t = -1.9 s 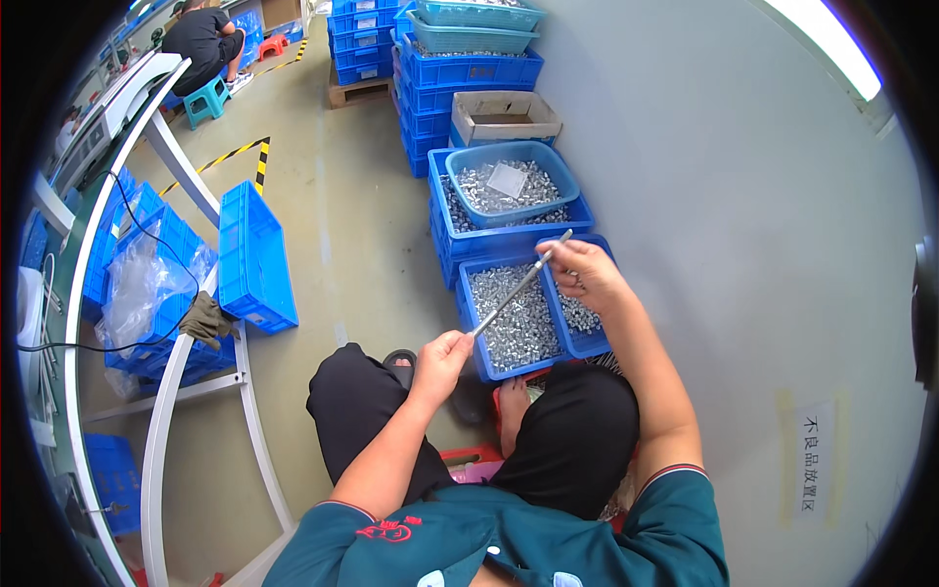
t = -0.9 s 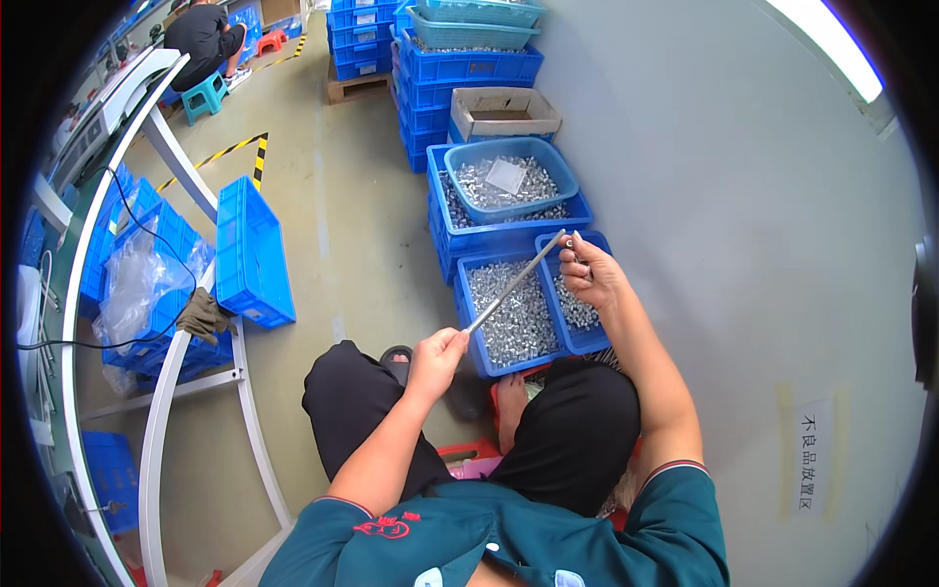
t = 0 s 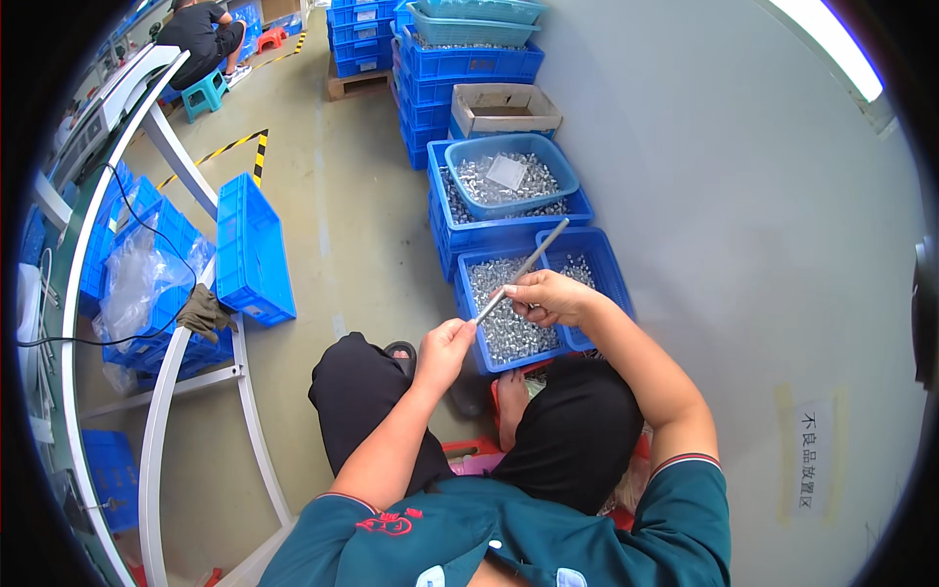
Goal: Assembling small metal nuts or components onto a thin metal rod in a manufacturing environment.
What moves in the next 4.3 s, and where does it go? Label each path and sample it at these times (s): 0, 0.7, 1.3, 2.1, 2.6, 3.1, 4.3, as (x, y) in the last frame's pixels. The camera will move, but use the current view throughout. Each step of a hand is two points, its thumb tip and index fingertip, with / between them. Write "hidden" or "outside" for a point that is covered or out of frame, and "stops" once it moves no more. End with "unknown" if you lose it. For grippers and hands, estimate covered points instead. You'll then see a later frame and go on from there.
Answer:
handful of small metal nuts: (534, 305) (580, 263) (586, 260) (532, 303) (586, 261) (590, 260) (565, 277)
right hand: (513, 290)/(504, 299) (573, 237)/(566, 246) (581, 228)/(583, 236) (517, 293)/(497, 289) (585, 223)/(569, 233) (580, 229)/(573, 242) (560, 252)/(556, 261)

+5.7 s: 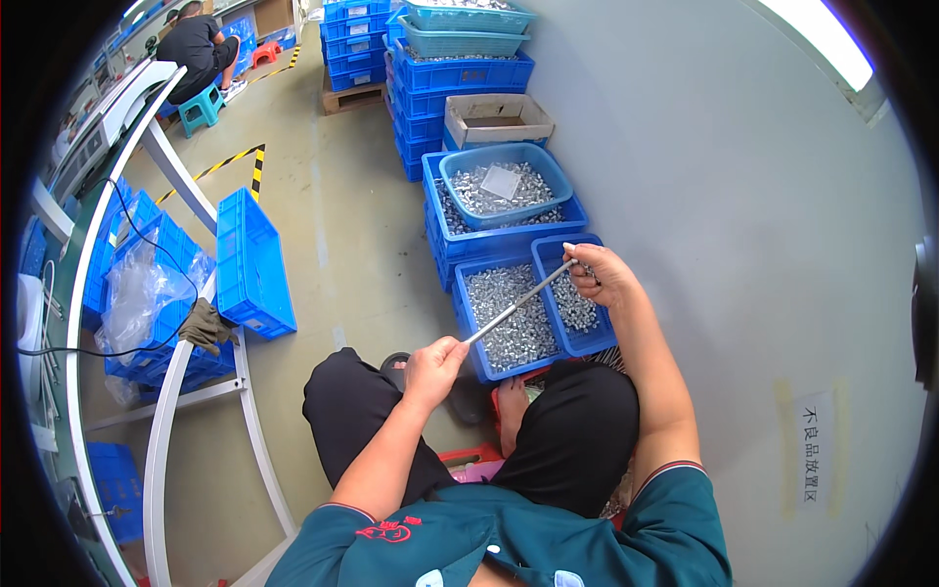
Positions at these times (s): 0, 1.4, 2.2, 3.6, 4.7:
thin metal rod: (515, 307) (507, 288) (515, 302) (512, 298) (507, 281)
handful of small metal nuts: (585, 270) (576, 269) (587, 267) (579, 265) (567, 284)
right hand: (570, 244)/(571, 257) (570, 246)/(559, 251) (572, 243)/(565, 252) (571, 235)/(562, 244) (551, 265)/(543, 263)

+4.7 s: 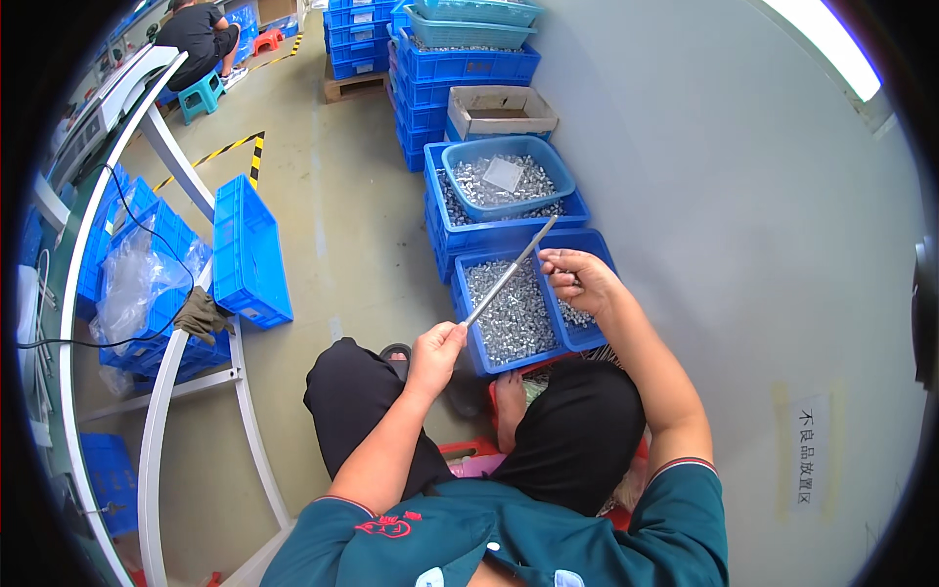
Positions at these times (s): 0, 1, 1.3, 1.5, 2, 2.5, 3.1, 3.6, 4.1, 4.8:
thin metal rod: (509, 274) (518, 293) (512, 293) (515, 293) (508, 281) (511, 290) (507, 282) (509, 284) (517, 295) (508, 277)
handful of small metal nuts: (569, 279) (585, 261) (578, 259) (580, 261) (563, 275) (581, 258) (545, 291) (576, 264) (575, 263) (557, 288)
right hand: (553, 260)/(546, 257) (581, 225)/(570, 239) (570, 225)/(562, 241) (572, 223)/(555, 241) (556, 257)/(544, 262) (577, 231)/(567, 235) (520, 272)/(513, 273) (574, 230)/(562, 247) (577, 226)/(563, 236) (540, 254)/(523, 264)

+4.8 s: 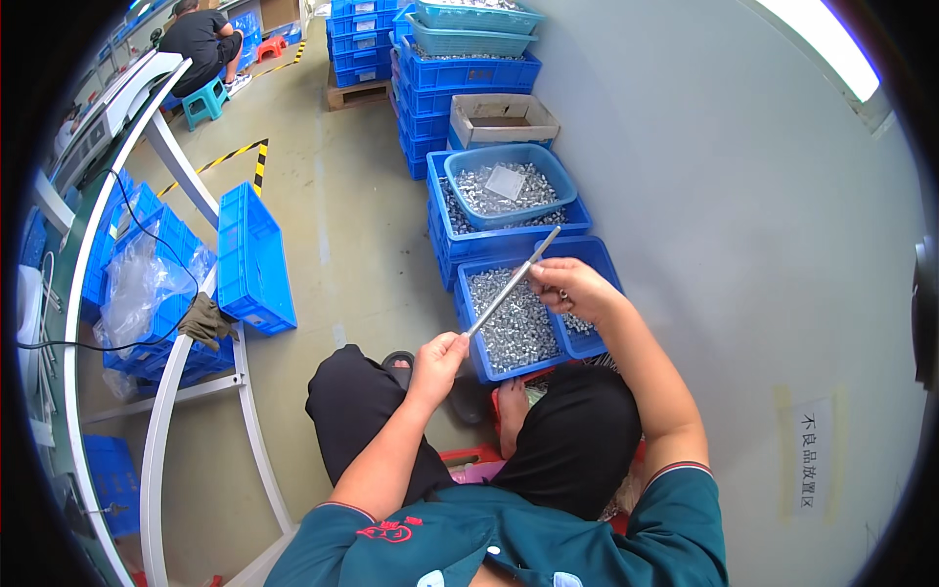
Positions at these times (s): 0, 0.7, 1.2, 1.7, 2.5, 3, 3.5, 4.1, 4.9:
thin metal rod: (511, 285) (517, 300) (514, 305) (503, 285) (517, 306) (508, 286) (509, 289) (509, 292) (516, 297)
handful of small metal nuts: (559, 295) (581, 269) (584, 273) (567, 289) (589, 271) (556, 299) (556, 284) (565, 274) (573, 263)
right hand: (542, 261)/(525, 272) (579, 239)/(566, 245) (571, 245)/(568, 247) (548, 274)/(540, 270) (570, 247)/(576, 249) (531, 286)/(527, 285) (552, 269)/(547, 271) (566, 254)/(556, 256) (577, 240)/(559, 245)

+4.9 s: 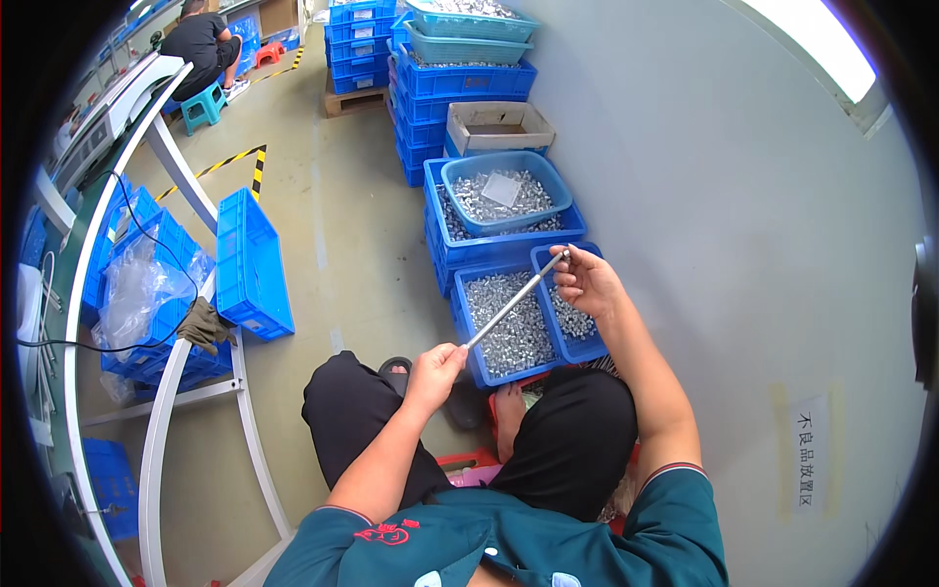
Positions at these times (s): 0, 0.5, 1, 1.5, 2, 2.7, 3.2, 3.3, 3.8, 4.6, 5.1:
handful of small metal nuts: (568, 269) (570, 269) (566, 260) (570, 269) (565, 271) (567, 271) (559, 285) (554, 289) (571, 263) (564, 276) (565, 276)
right hand: (572, 246)/(555, 251) (570, 244)/(559, 248) (573, 236)/(562, 241) (571, 238)/(558, 244) (552, 257)/(547, 256) (556, 249)/(557, 254) (540, 266)/(536, 263) (541, 277)/(533, 269) (575, 240)/(565, 254) (568, 237)/(540, 262) (559, 250)/(553, 248)

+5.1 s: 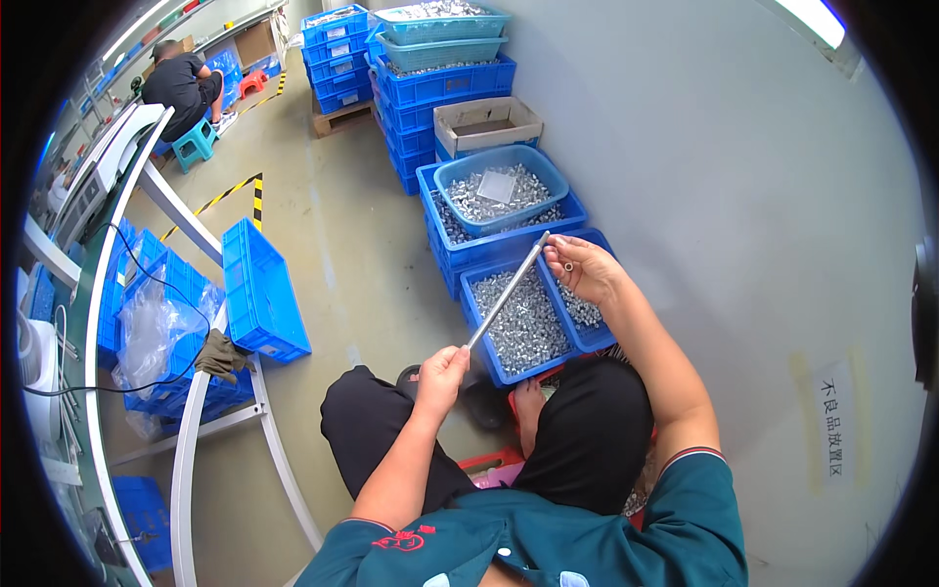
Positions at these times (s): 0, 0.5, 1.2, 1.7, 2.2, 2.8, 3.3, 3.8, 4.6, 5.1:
thin metal rod: (505, 295) (515, 304) (514, 301) (509, 296) (511, 299) (518, 302) (516, 301) (525, 297) (566, 306) (499, 311)
handful of small metal nuts: (566, 266) (571, 253) (563, 239) (559, 250) (561, 244) (555, 243) (563, 244) hidden hidden hidden
left hand: (465, 348)/(463, 371) (472, 355)/(469, 374) (472, 353)/(470, 373) (468, 350)/(466, 372) (470, 352)/(467, 373) (472, 355)/(471, 374) (470, 354)/(468, 374) (486, 348)/(484, 369) (533, 316)/(517, 326) (476, 355)/(481, 368)
right hand: (557, 241)/(550, 239) (561, 229)/(560, 232) (557, 223)/(557, 221) (555, 226)/(542, 239) (567, 240)/(561, 222) (566, 226)/(552, 223) (562, 226)/(556, 244) (556, 269)/(545, 270) (559, 322)/(554, 311) (555, 292)/(555, 282)

